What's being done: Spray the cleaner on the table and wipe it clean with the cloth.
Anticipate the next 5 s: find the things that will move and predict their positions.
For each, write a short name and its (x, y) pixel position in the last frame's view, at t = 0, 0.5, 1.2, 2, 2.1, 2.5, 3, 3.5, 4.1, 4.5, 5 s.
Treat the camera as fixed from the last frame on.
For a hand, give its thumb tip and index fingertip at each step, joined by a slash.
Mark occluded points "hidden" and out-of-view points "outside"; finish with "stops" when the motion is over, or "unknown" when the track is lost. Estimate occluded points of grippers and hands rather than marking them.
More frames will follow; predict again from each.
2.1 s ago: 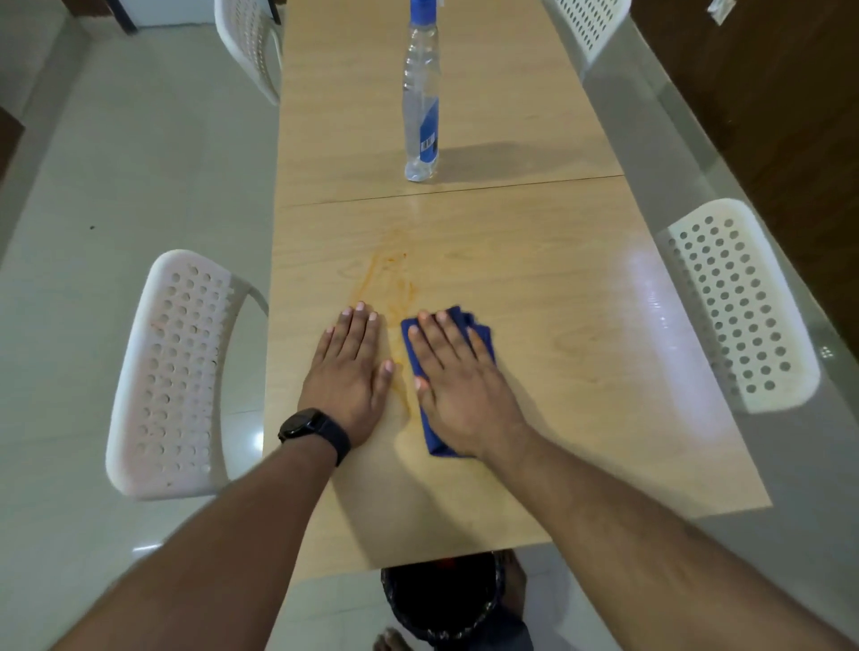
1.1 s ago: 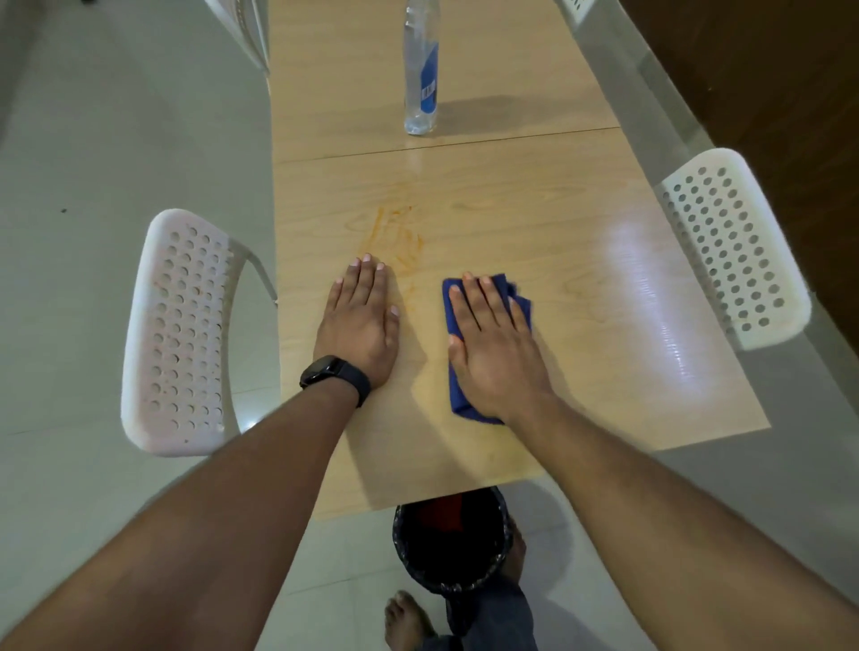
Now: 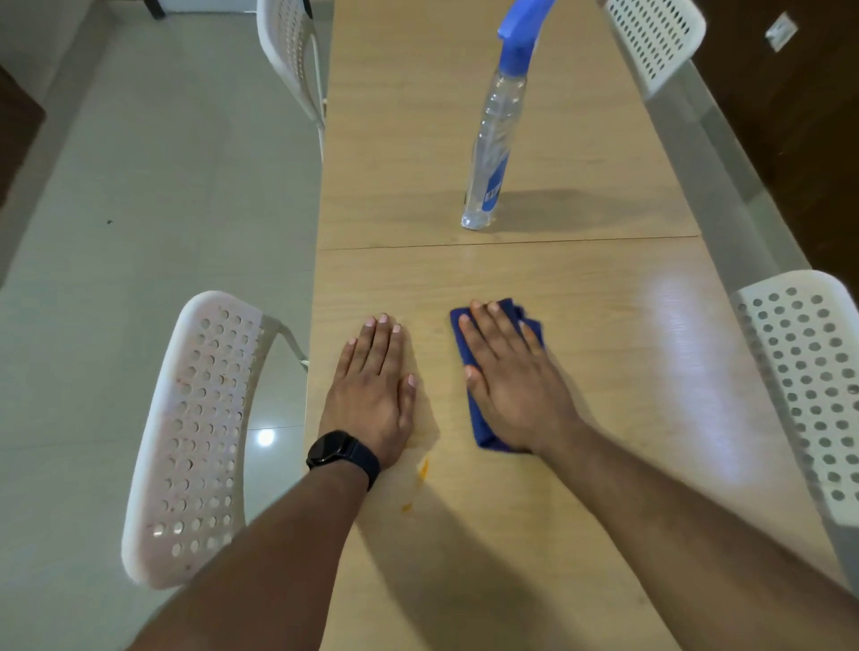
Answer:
blue cloth: (498, 372) (457, 378) (443, 404) (429, 326) (419, 319) (399, 389) (378, 307) (354, 293) (358, 320) (355, 432) (351, 448)
left hand: (406, 371)/(393, 324) (400, 374)/(387, 326) (394, 373)/(383, 328) (449, 324)/(424, 280) (440, 315)/(416, 273) (423, 386)/(400, 335) (402, 304)/(376, 263) (366, 288)/(329, 257) (365, 315)/(327, 282) (361, 431)/(324, 382) (357, 451)/(321, 399)
right hand: (474, 364)/(473, 314) (434, 380)/(427, 327) (435, 379)/(420, 335) (488, 349)/(484, 310) (479, 353)/(472, 311) (447, 358)/(454, 314) (429, 348)/(435, 311) (418, 359)/(419, 328) (418, 357)/(416, 327) (419, 360)/(416, 328) (440, 507)/(439, 451)

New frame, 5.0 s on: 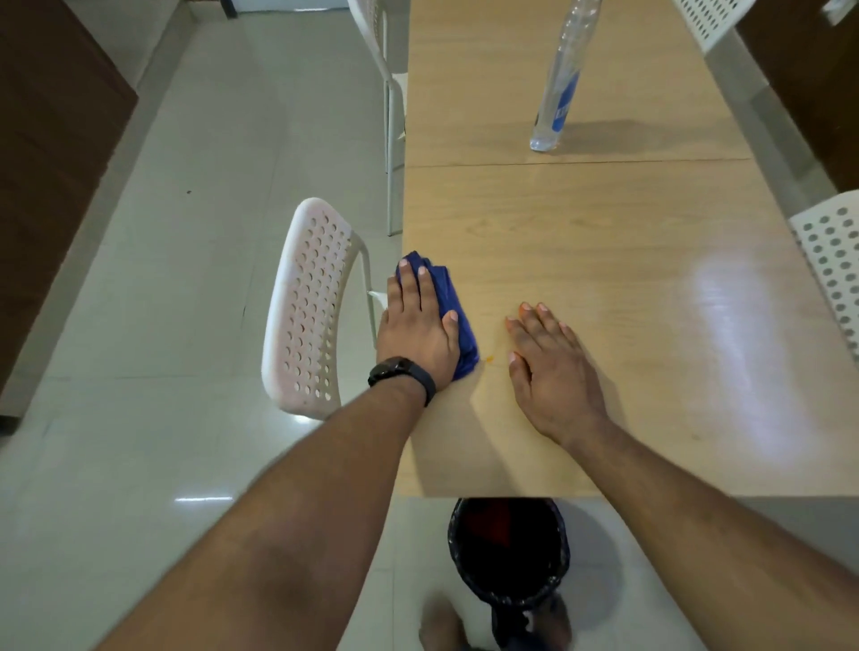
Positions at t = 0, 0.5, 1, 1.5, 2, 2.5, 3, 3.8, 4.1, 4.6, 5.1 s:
blue cloth: (439, 313) (441, 438) (439, 387) (437, 365) (436, 278) (458, 217) (455, 208) (474, 282) (484, 387) (522, 385) (468, 339)
left hand: (445, 312)/(415, 273) (450, 436)/(412, 388) (453, 386)/(416, 342) (450, 361)/(414, 317) (449, 271)/(421, 235) (479, 214)/(460, 179) (474, 203)/(455, 171) (498, 278)/(481, 237) (508, 386)/(491, 334) (551, 384)/(524, 332) (491, 334)/(462, 291)
right hand: (517, 353)/(514, 317) (514, 358)/(517, 319) (515, 358)/(517, 317) (512, 357)/(515, 316) (535, 274)/(531, 252) (535, 265)/(534, 240) (536, 264)/(536, 237) (544, 268)/(543, 238) (558, 302)/(553, 269) (596, 354)/(587, 320) (595, 357)/(584, 322)

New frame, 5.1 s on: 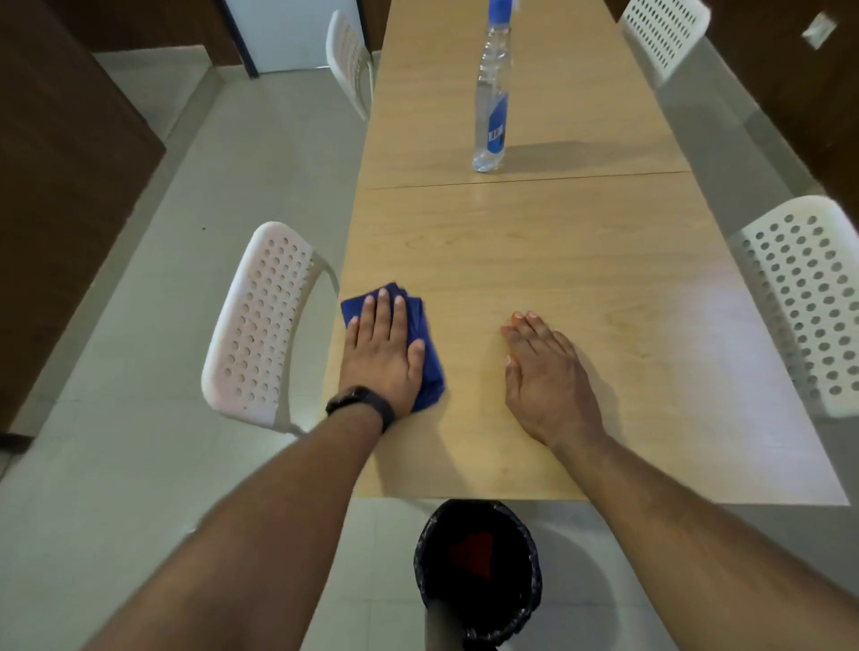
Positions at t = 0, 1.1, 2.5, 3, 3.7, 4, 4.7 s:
blue cloth: (395, 344) (517, 332) (558, 456) (544, 456) (633, 358) (712, 449) (802, 452)
left hand: (414, 338)/(392, 298) (539, 332)/(528, 286) (577, 451)/(527, 407) (568, 445)/(501, 434) (665, 358)/(635, 310) (748, 461)/(723, 396) (824, 516)/(835, 421)
right hand: (514, 358)/(510, 327) (580, 298)/(575, 279) (652, 390)/(629, 360) (654, 391)/(628, 359) (755, 413)/(740, 375) (810, 404)/(813, 370) outside

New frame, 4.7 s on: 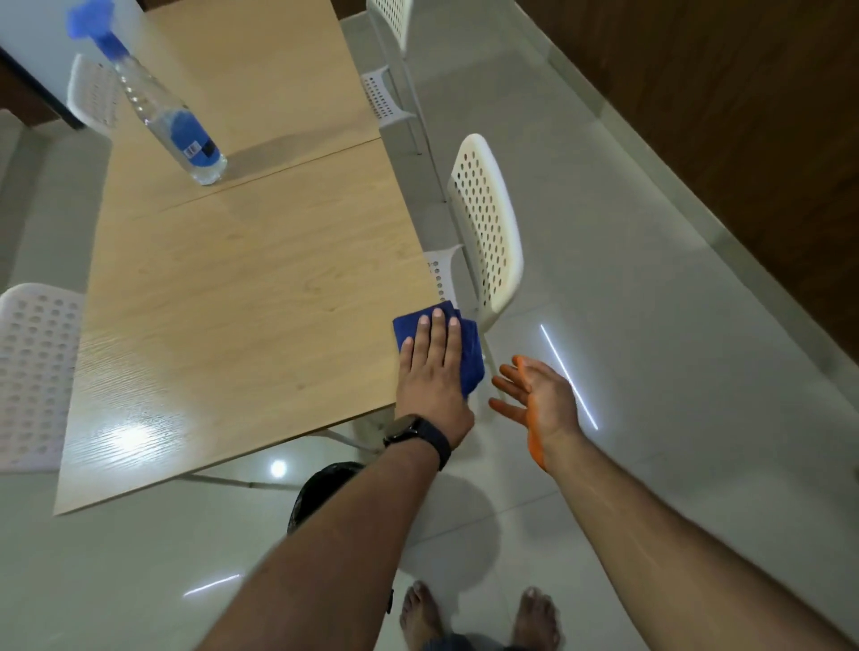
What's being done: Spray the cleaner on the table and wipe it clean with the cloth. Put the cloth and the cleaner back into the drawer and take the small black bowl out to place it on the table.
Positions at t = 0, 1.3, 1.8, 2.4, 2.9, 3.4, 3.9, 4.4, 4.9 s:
blue cloth: (439, 349) outside outside outside outside outside (13, 149) (82, 190) (65, 186)
white drawer with metal handle and yellow stain inside: hidden hidden hidden (157, 183) (157, 183) (157, 183) (157, 183) (154, 201) (151, 196)
left hand: (470, 391)/(449, 318) outside outside outside outside outside (9, 133)/(19, 129) (104, 174)/(125, 183) (83, 179)/(113, 190)
right hand: (520, 365)/(514, 358) outside outside outside outside outside outside/(10, 136) (61, 182)/(80, 183) (43, 176)/(66, 180)

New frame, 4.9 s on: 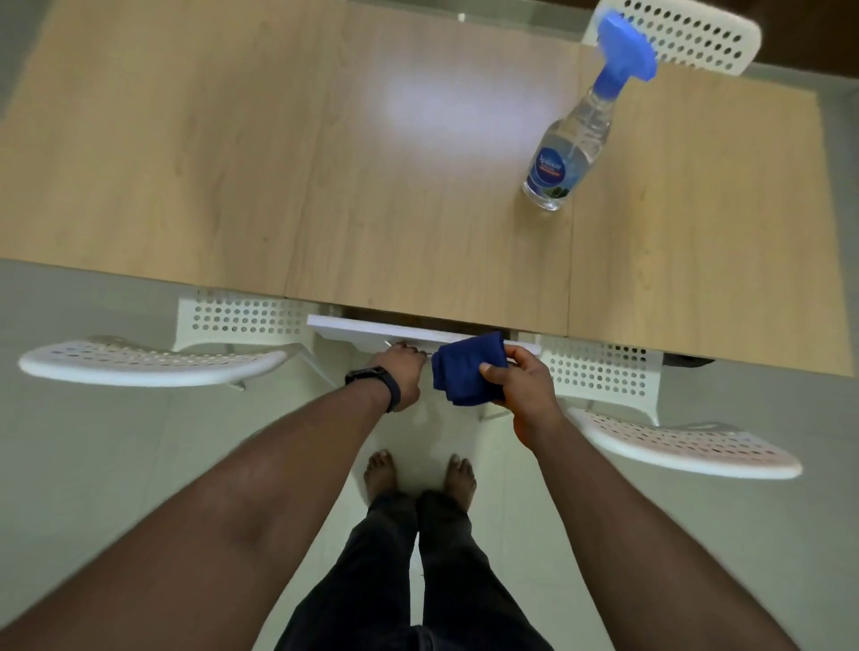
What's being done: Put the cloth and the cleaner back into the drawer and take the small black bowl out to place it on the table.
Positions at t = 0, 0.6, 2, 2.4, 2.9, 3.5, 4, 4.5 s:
blue cloth: (468, 369) (471, 375) (458, 403) (471, 400) stops
clear spray bottle with blue nozzle: (580, 130) (580, 130) (580, 130) (580, 130) (580, 135) (564, 180) (459, 343) (403, 443)
white drawer with metal handle and yellow stain inside: (419, 333) (422, 386) (422, 395) stops
left hand: (406, 381)/(419, 359) (415, 409)/(414, 380) (437, 434)/(422, 396) (458, 324)/(456, 283) (482, 293)/(480, 214) (484, 289)/(478, 217) (396, 410)/(371, 310) (375, 438)/(343, 345)
right hand: (482, 369)/(489, 349) (495, 376)/(485, 352) (471, 405)/(460, 365) (491, 316)/(501, 300) (543, 186)/(582, 166) (538, 218)/(558, 203) (437, 379)/(455, 359) (396, 451)/(407, 438)

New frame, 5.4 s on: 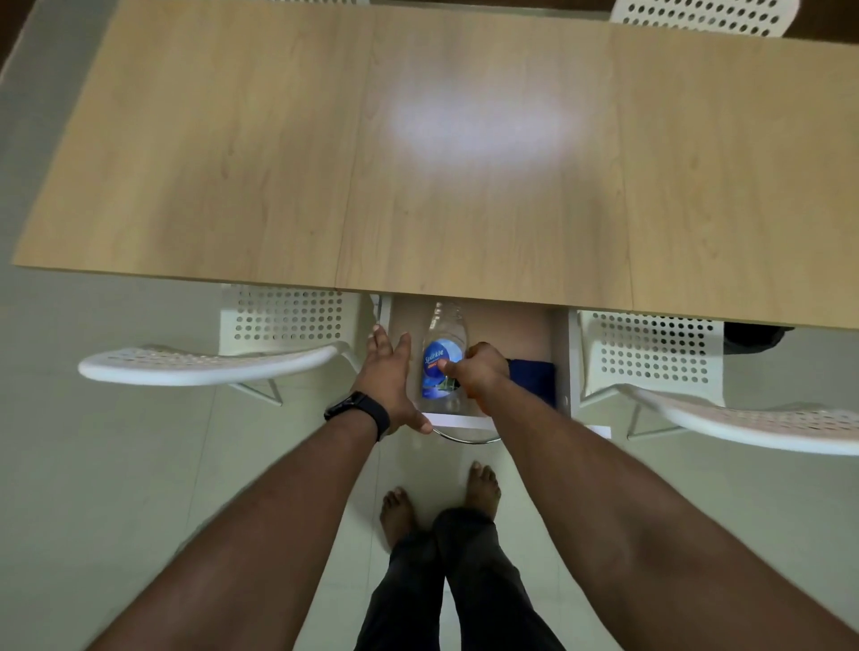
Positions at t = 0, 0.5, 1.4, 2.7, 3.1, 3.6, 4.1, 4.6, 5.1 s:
clear spray bottle with blue nozzle: (443, 356) (444, 357) (445, 320) hidden hidden hidden hidden hidden hidden
white drawer with metal handle and yellow stain inside: (472, 383) (472, 383) (476, 347) (475, 311) stops
white drawer with metal handle: hidden hidden hidden (470, 331) (469, 335) (464, 370) (465, 400) (463, 374) (469, 328)
small black square bowl: hidden hidden hidden hidden hidden (467, 351) (461, 388) (478, 368) (490, 368)
left hand: (435, 427)/(398, 325) (435, 426)/(399, 328) (433, 361)/(401, 345) (445, 339)/(440, 335) (449, 353)/(444, 326) (448, 381)/(449, 368) (448, 432)/(435, 417) (445, 384)/(427, 410) (384, 308)/(423, 306)
right hand: (436, 361)/(460, 364) (443, 366)/(464, 372) (531, 351)/(531, 367) (494, 359)/(489, 346) (470, 372)/(468, 336) (471, 397)/(472, 399) (484, 391)/(490, 389) (513, 377)/(512, 379) (526, 376)/(521, 378)

